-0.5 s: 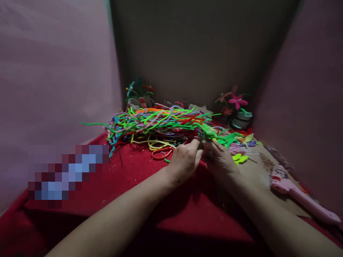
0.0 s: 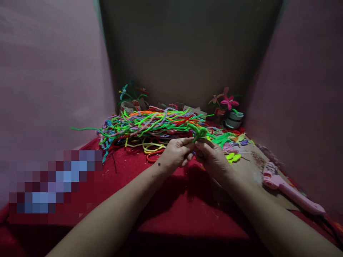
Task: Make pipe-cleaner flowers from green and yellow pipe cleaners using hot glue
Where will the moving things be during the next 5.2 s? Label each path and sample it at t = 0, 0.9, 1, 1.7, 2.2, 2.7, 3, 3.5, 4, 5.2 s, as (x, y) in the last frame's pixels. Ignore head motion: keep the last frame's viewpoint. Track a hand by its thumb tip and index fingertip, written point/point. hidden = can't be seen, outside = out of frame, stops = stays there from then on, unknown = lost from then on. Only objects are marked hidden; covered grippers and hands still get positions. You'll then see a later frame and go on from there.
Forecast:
left hand: (198, 143)/(200, 146) (192, 144)/(191, 151) (193, 143)/(190, 152) (199, 144)/(198, 152) (192, 148)/(194, 152) (200, 143)/(195, 150) (199, 146)/(198, 151) (196, 148)/(192, 156) (199, 143)/(196, 152) (193, 149)/(192, 148)
right hand: (197, 143)/(199, 148) (196, 144)/(195, 146) (196, 144)/(194, 147) (200, 143)/(195, 140) (198, 143)/(199, 145) (198, 143)/(197, 143) (200, 145)/(199, 144) (198, 144)/(199, 144) (199, 143)/(194, 142) (197, 144)/(199, 147)

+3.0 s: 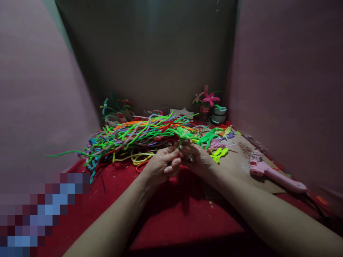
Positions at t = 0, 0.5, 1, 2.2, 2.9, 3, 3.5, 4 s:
left hand: (181, 150)/(181, 155) (180, 152)/(177, 161) (180, 148)/(180, 157) (178, 154)/(178, 153) (180, 148)/(176, 155) (179, 148)/(178, 153) (178, 151)/(181, 154) (180, 148)/(179, 155)

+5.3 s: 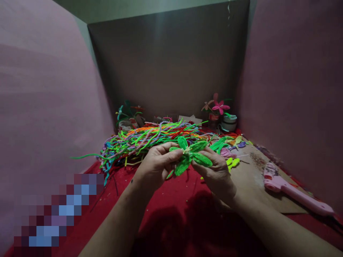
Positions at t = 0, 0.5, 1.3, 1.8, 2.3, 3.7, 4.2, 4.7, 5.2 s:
green pipe-cleaner flower: (188, 153) (190, 153) (187, 159) (185, 165) (186, 161) (188, 163) (193, 150) (193, 149) (192, 145)
left hand: (184, 152)/(182, 152) (179, 151)/(181, 152) (183, 159)/(181, 162) (179, 153)/(176, 163) (179, 156)/(179, 167) (185, 161)/(184, 169) (187, 161)/(183, 157) (185, 162)/(189, 165) (190, 157)/(187, 161)
right hand: (191, 162)/(191, 166) (191, 160)/(193, 165) (187, 166)/(189, 170) (186, 170)/(182, 167) (186, 167)/(189, 171) (184, 169)/(189, 177) (192, 158)/(192, 156) stops

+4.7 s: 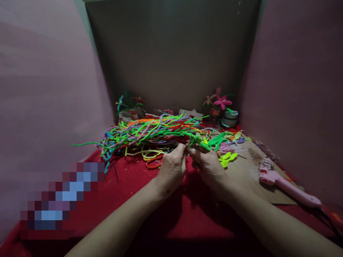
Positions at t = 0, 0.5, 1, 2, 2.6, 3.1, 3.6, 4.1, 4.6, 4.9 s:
left hand: (184, 153)/(188, 156) (190, 148)/(187, 152) (188, 153)/(190, 156) (190, 155)/(190, 161) (188, 157)/(189, 157) (185, 159)/(190, 159) (188, 152)/(184, 159) (188, 155)/(187, 163) (184, 154)/(184, 162) (187, 153)/(186, 159)
right hand: (189, 150)/(191, 150) (191, 149)/(191, 149) (189, 151)/(193, 151) (190, 151)/(192, 151) (188, 153)/(192, 155) (187, 154)/(188, 153) (188, 153)/(185, 149) (189, 153)/(193, 154) (186, 153)/(187, 150) (188, 152)/(185, 148)

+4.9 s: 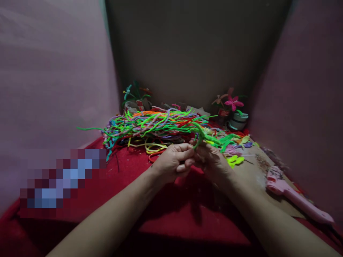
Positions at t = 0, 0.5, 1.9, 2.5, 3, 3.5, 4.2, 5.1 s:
green pipe-cleaner flower: (200, 136) (200, 137) (198, 135) (201, 137) (202, 139) (203, 139) (198, 146) (197, 144)
left hand: (195, 150)/(192, 157) (191, 153)/(191, 161) (195, 149)/(193, 157) (196, 151)/(196, 160) (195, 151)/(195, 158) (196, 153)/(198, 160) (200, 158)/(192, 165) (198, 155)/(194, 152)
right hand: (195, 150)/(191, 145) (193, 151)/(192, 148) (195, 149)/(190, 145) (196, 149)/(195, 151) (194, 149)/(194, 152) (195, 150)/(196, 149) unknown

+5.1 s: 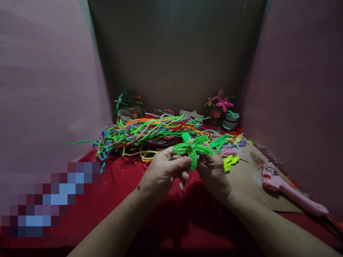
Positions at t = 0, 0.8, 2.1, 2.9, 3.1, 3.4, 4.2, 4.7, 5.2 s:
green pipe-cleaner flower: (191, 148) (187, 154) (189, 152) (190, 153) (190, 153) (193, 145) (194, 142) stops
left hand: (193, 160)/(189, 157) (193, 160)/(180, 157) (182, 160)/(186, 155) (182, 164)/(189, 163) (182, 164)/(189, 163) (172, 156)/(176, 150) (188, 156)/(191, 160) (188, 152)/(187, 157) (186, 158)/(188, 161)
right hand: (191, 157)/(189, 158) (188, 162)/(187, 164) (189, 159)/(191, 168) (189, 162)/(186, 164) (190, 163)/(187, 166) (189, 155)/(189, 156) (190, 153)/(192, 155) (191, 153)/(188, 151) (189, 154)/(192, 156)

